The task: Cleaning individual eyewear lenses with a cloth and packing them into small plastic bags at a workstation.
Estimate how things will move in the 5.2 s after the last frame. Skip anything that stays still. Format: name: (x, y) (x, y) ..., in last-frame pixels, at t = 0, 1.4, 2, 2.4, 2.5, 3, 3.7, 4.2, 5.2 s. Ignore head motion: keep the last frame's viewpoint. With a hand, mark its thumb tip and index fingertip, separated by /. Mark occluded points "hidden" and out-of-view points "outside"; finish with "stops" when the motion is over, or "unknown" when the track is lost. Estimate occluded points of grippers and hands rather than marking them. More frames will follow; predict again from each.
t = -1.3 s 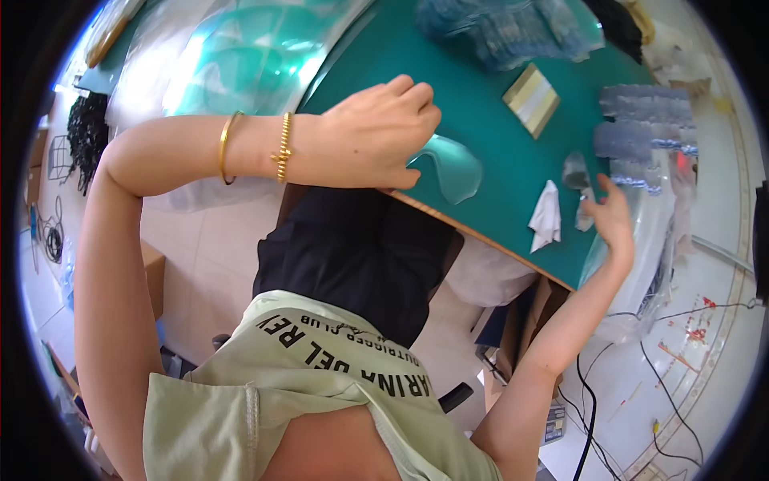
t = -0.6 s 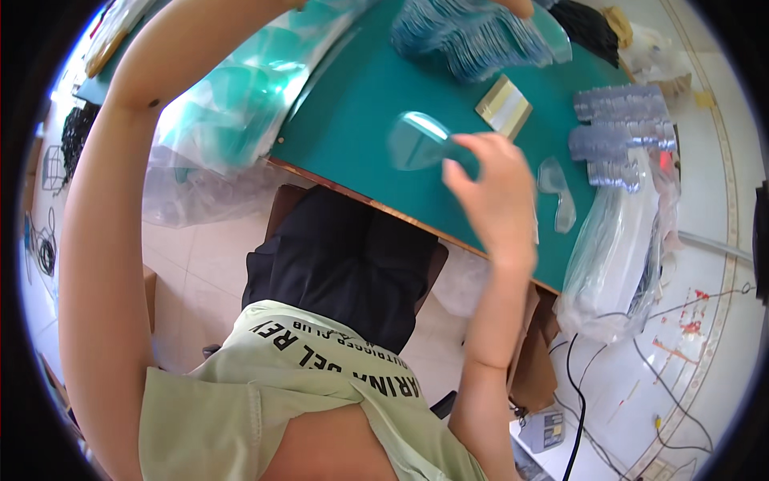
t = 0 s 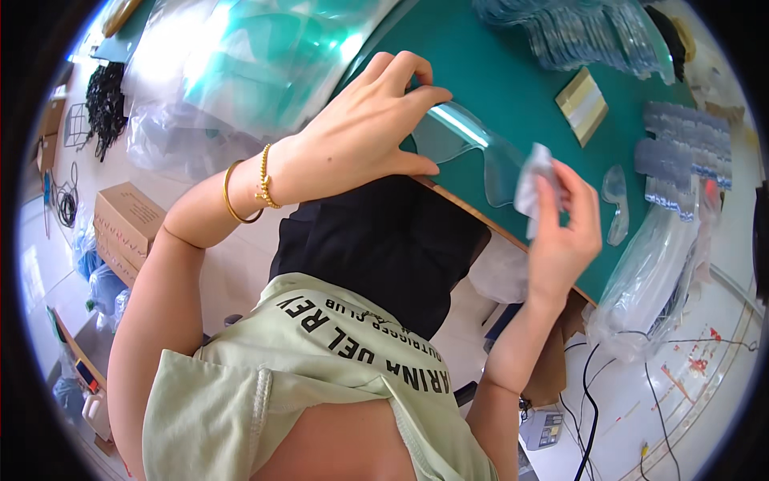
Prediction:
white cleaning cloth: (535, 183) (532, 210) (594, 235) stops
clear plastic sheet with green films: (270, 60) (270, 60) (309, 8) (271, 35) (272, 37) (285, 54) stops
green lens-shaped protective film: hidden hidden hidden hidden (246, 7) hidden (494, 222) (478, 154) (476, 149)
left hand: (418, 161)/(444, 98) (415, 172)/(434, 104) (233, 38)/outside (214, 7)/outside (213, 10)/outside (218, 35)/outside (422, 205)/(426, 186) (419, 129)/(429, 91) (415, 126)/(425, 84)
right hand: (546, 180)/(555, 165) (538, 199)/(544, 204) (523, 73)/(518, 47) outside outside unknown

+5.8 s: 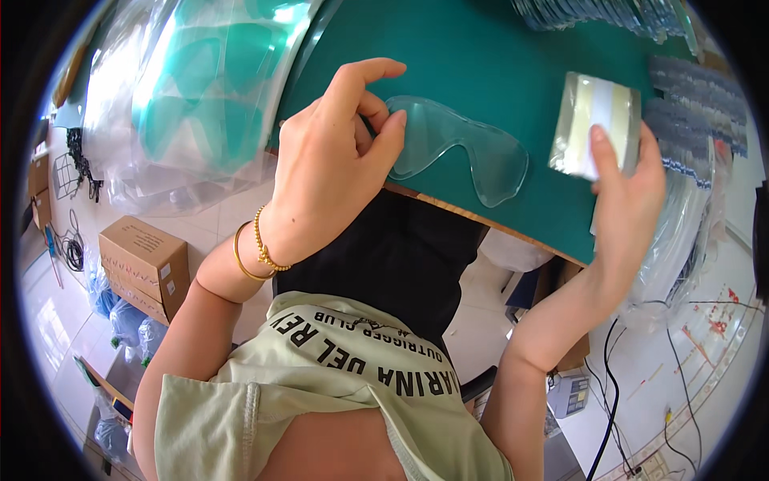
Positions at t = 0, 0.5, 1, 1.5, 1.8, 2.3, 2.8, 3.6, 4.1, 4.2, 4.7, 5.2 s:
clear goggle lens: (464, 136) (464, 136) (464, 136) (464, 136) (464, 136) (464, 136) (464, 136) (464, 136) (464, 135) (473, 146) (636, 34) hidden
clear goggle lens: (627, 169) (627, 169) (627, 169) (627, 169) (627, 169) (627, 169) (627, 169) (627, 169) (625, 166) (625, 166) (623, 163) (604, 153)
striped rectangular squeegee card: (595, 126) (578, 207) (556, 221) (547, 171) (534, 152) (521, 115) (506, 77) (460, 86) (595, 117) (584, 88) (579, 84) (579, 84)
green lens-shaped protective film: (459, 136) (456, 139) (451, 137) (449, 136) (448, 144) (437, 134) (432, 134) (402, 139) (464, 150) (477, 160) (652, 43) hidden
left hand: (390, 120)/(394, 74) (389, 121)/(386, 75) (385, 118)/(382, 73) (393, 120)/(391, 67) (433, 127)/(422, 45) (373, 128)/(357, 71) (377, 131)/(364, 73) (341, 161)/(345, 126) (379, 201)/(396, 170) (425, 168)/(435, 134) outside unknown
right hand: (596, 122)/(618, 113) (570, 184)/(597, 169) (530, 203)/(565, 176) (537, 158)/(561, 137) (529, 143)/(551, 121) (534, 110)/(532, 88) (511, 74)/(522, 53) (471, 101)/(493, 70) (611, 129)/(595, 109) (605, 127)/(587, 109) (626, 168)/(636, 153) (613, 159)/(625, 139)

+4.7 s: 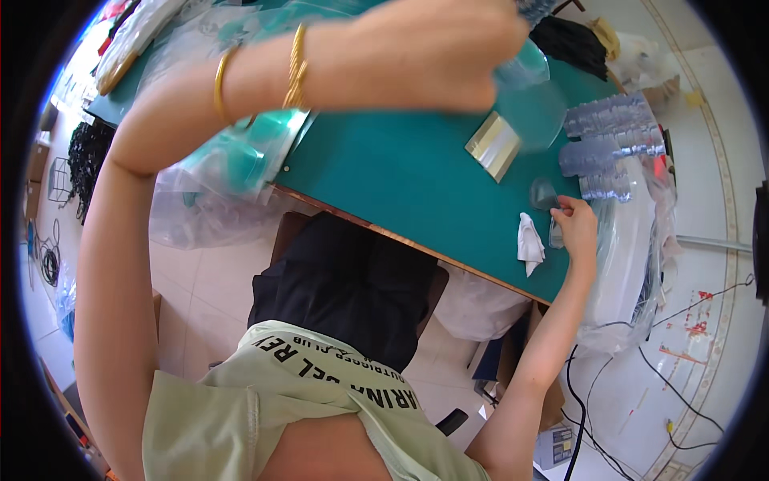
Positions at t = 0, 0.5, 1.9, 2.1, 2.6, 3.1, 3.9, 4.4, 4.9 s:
clear goggle lens: (529, 94) (531, 66) (465, 24) (465, 24) (465, 24) (465, 24) (465, 24) (465, 24) hidden
clear goggle lens: (549, 207) (504, 184) (385, 181) (390, 183) (401, 188) stops
white cleaning cloth: (530, 243) (530, 243) (411, 172) (423, 217) (503, 243) (524, 242) stops
clear plastic sheet with green films: (246, 142) (246, 142) (246, 142) (246, 142) (246, 142) (247, 109) (249, 110) (239, 113) (249, 128)
green lens-shaped protective film: (529, 94) (531, 69) hidden hidden hidden hidden hidden hidden hidden
green lens-shaped protective film: hidden hidden hidden hidden hidden hidden hidden (270, 35) outside
left hand: (463, 66)/(480, 51) (461, 32)/outside (349, 199)/(356, 153) unknown
right hand: (555, 212)/(563, 199) (522, 193)/(530, 176) (410, 183)/(420, 181) (428, 228)/(434, 226) (508, 233)/(512, 234) (298, 119)/(294, 100) (226, 37)/(239, 17) (247, 7)/(259, 3) outside

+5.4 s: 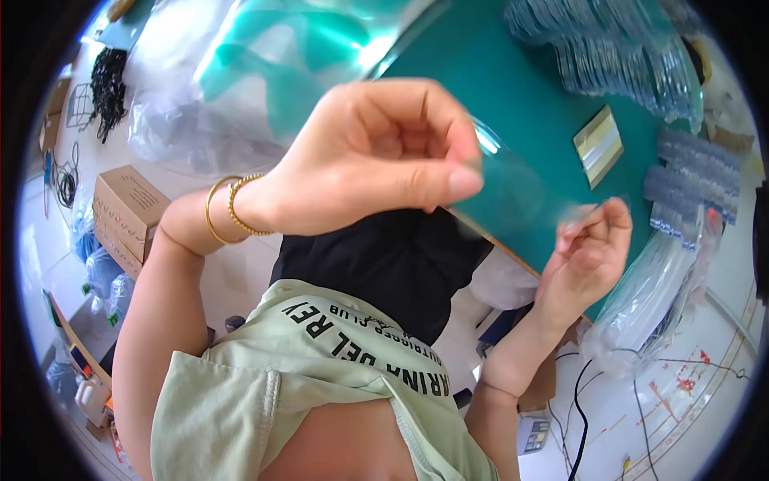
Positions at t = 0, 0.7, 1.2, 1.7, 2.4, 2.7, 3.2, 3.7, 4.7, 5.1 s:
striped rectangular squeegee card: (598, 147) (598, 147) (598, 147) (598, 147) (596, 133) (588, 186) (570, 228) (545, 185) (545, 156) (545, 142)
green lens-shaped protective film: (523, 210) (492, 161) (498, 159) (499, 157) (502, 162) (496, 160) (498, 162) (483, 153) (479, 151) (472, 149)
left hand: (471, 190)/(457, 158) (446, 130)/(457, 97) (441, 130)/(455, 89) (446, 131)/(459, 87) (445, 129)/(462, 79) (450, 129)/(468, 78) (448, 126)/(461, 76) (448, 124)/(456, 75) (446, 129)/(446, 76) (435, 126)/(443, 75)
right hand: (594, 258)/(608, 193) (542, 206)/(536, 218) unknown

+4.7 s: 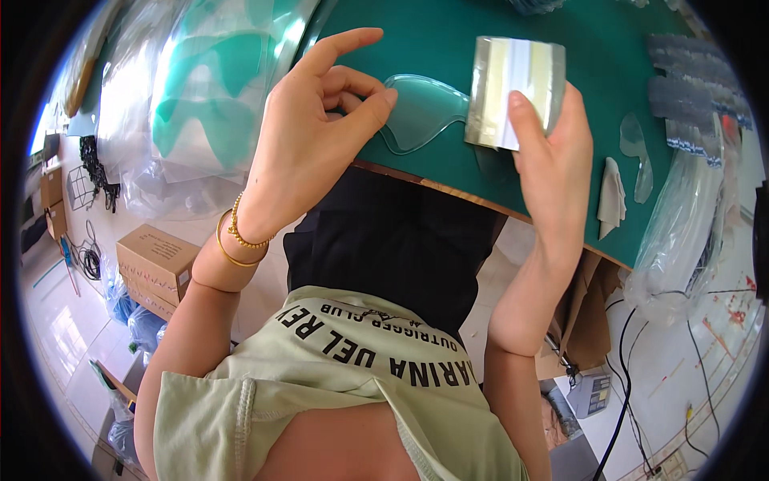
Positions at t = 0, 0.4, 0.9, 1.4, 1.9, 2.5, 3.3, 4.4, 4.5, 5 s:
clear goggle lens: (436, 111) (436, 111) (436, 111) (436, 111) (436, 111) (489, 129) hidden hidden hidden hidden
clear goggle lens: (638, 154) (638, 154) (638, 154) (638, 154) (638, 154) (636, 149) (504, 105) (424, 112) (420, 119) (461, 110)
white cleaning cloth: (612, 197) (612, 197) (612, 197) (612, 197) (612, 197) (612, 197) (612, 197) (410, 104) (423, 99) (512, 132)
striped rectangular squeegee card: (517, 94) (508, 77) (514, 80) (440, 101) (472, 89) (600, 65) stops
green lens-shaped protective film: (433, 111) (426, 111) (423, 114) (423, 114) (423, 114) (491, 133) hidden hidden hidden hidden
left hand: (387, 99)/(374, 46) (377, 101)/(371, 46) (342, 129)/(353, 79) (348, 140)/(363, 124) (375, 149)/(387, 134) (442, 105)/(443, 86) unknown
right hand: (514, 92)/(528, 90) (508, 73)/(522, 73) (509, 81)/(518, 84) (437, 115)/(470, 96) (477, 99)/(506, 78) (644, 116)/(641, 107) (533, 128)/(538, 90) (427, 113)/(434, 106) (434, 106)/(442, 99) (517, 135)/(527, 134)

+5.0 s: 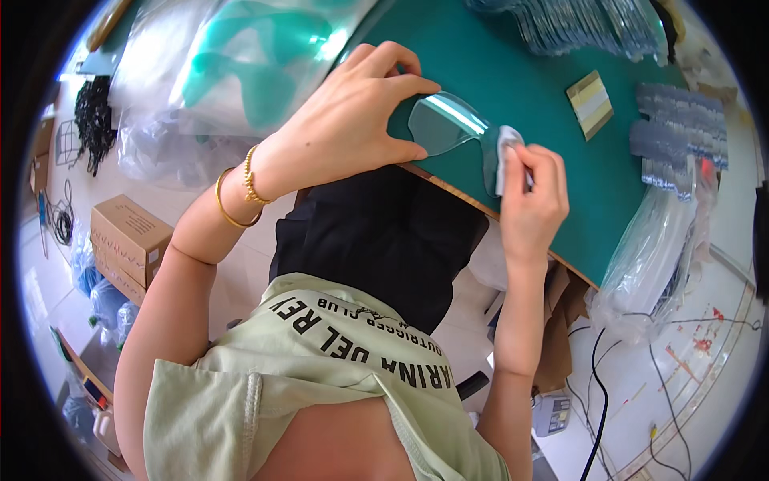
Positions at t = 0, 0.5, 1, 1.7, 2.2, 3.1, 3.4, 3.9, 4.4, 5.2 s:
clear goggle lens: (469, 129) (470, 144) stops
white cleaning cloth: (508, 154) (591, 207) stops
clear plastic sheet with green films: (264, 60) (264, 60) (249, 24) (265, 40) (281, 43) stops
green lens-shaped protective film: hidden hidden hidden outside outside (483, 149) (481, 142) (479, 142) stops
left hand: (406, 145)/(431, 92) (263, 77)/(267, 37) (166, 73)/(181, 60) (180, 27)/(192, 10) unknown
right hand: (513, 156)/(521, 157) (486, 109)/(489, 86) (270, 68)/(257, 42) outside outside (539, 194)/(532, 203) (533, 178)/(523, 193) (530, 177)/(519, 190) (530, 175)/(520, 189) (589, 101)/(602, 110)

